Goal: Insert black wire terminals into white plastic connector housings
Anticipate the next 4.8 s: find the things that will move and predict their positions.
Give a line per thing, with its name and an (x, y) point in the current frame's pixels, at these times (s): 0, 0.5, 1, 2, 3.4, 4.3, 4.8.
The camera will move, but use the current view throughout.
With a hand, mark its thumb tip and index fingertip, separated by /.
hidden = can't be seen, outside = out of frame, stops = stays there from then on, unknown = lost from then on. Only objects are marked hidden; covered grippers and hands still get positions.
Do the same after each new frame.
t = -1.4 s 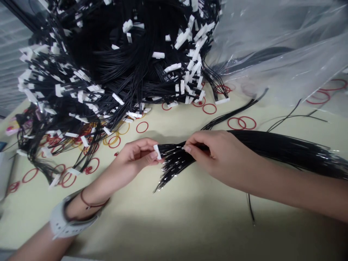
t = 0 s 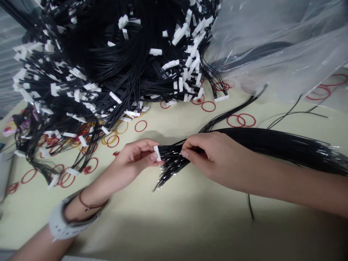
black wire harness with wide white connector: (167, 150) (168, 150) (168, 148) (171, 161) (173, 164) (173, 162) (171, 162)
left hand: (162, 153)/(165, 151) (164, 153)/(166, 150) (162, 154)/(166, 149) (171, 168)/(174, 166) (176, 171)/(175, 167) (170, 165)/(171, 160) (169, 162)/(172, 156)
right hand: (187, 150)/(188, 160) (188, 149)/(189, 159) (179, 154)/(179, 156) (180, 165)/(180, 166) (182, 171)/(180, 174) (189, 169)/(178, 163) (192, 171)/(179, 168)

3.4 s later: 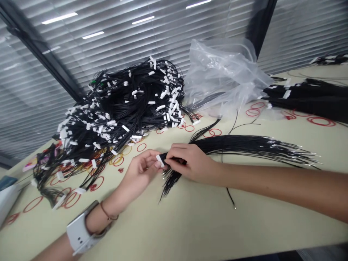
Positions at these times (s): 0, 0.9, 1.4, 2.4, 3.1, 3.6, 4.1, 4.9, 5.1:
right hand: (170, 161)/(170, 166) (176, 163)/(167, 157) (179, 165)/(168, 159) (178, 166)/(168, 167) (177, 162)/(170, 157) (177, 165)/(169, 160) (179, 167)/(167, 162) (173, 161)/(167, 164) (170, 168)/(171, 171)

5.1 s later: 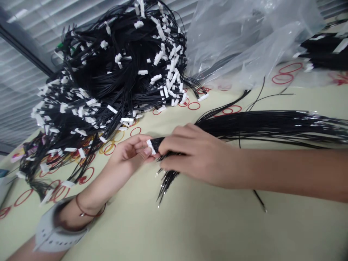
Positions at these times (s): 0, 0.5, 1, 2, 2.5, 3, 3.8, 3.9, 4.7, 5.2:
black wire harness with wide white connector: (157, 144) (160, 146) (159, 146) (160, 145) (160, 146) (161, 147) (161, 149) (161, 149) (162, 155) (162, 154)
left hand: (155, 149)/(157, 143) (157, 149)/(157, 144) (157, 151)/(158, 144) (155, 151)/(156, 144) (157, 154)/(158, 145) (157, 153)/(158, 146) (157, 153)/(160, 147) (157, 154)/(160, 147) (160, 160)/(164, 153) (161, 159)/(162, 153)
right hand: (167, 162)/(169, 163) (186, 164)/(175, 168) (170, 151)/(171, 156) (176, 148)/(177, 153) (175, 148)/(177, 154) (175, 151)/(176, 155) (175, 152)/(176, 155) (174, 152)/(175, 156) (177, 156)/(175, 159) (174, 154)/(174, 158)

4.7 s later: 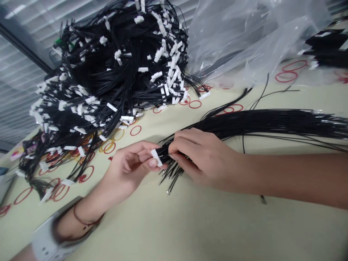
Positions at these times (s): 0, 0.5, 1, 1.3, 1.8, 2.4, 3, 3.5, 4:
black wire harness with wide white connector: (163, 154) (162, 153) (163, 151) (164, 150) (156, 135) (162, 91) (170, 90) (172, 85) (172, 84)
left hand: (160, 159)/(164, 152) (162, 158)/(163, 152) (162, 153)/(163, 148) (165, 154)/(164, 148) (147, 138)/(149, 131) (181, 115)/(176, 111) (199, 117)/(197, 111) (201, 115)/(194, 119) (200, 105)/(199, 107)
right hand: (178, 155)/(176, 158) (175, 153)/(175, 157) (178, 149)/(174, 154) (177, 149)/(174, 153) (166, 180)/(165, 182) (166, 106)/(193, 101) (177, 88)/(204, 89) (179, 82)/(208, 84) (179, 83)/(204, 85)

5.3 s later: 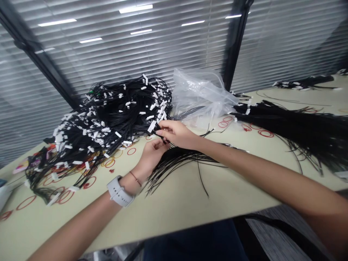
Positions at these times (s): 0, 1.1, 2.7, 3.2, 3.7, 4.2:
black wire harness with wide white connector: (157, 130) (157, 126) (212, 41) (282, 11) outside (276, 133)
right hand: (159, 131)/(167, 134) (159, 126)/(170, 129) outside/(221, 14) unknown

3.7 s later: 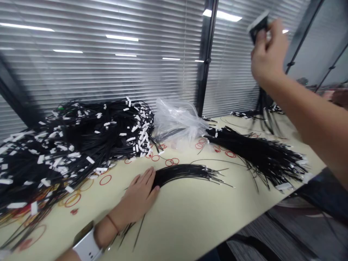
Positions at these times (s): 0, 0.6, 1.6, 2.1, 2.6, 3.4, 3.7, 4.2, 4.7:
black wire harness with wide white connector: (263, 73) (239, 157) hidden hidden hidden hidden hidden hidden hidden
black wire harness with small white connector: hidden hidden hidden hidden (103, 167) (155, 121) (150, 130) (141, 167) (152, 174)
left hand: (158, 186)/(157, 171) (159, 187)/(158, 173) (108, 193)/(118, 195) unknown
right hand: (261, 35)/(249, 27) (211, 159)/(212, 157) (169, 165)/(168, 161) (132, 183)/(134, 187) (103, 172)/(102, 165) (163, 125)/(162, 128) (164, 143)/(168, 149) (172, 152)/(179, 156) (181, 153)/(184, 146)

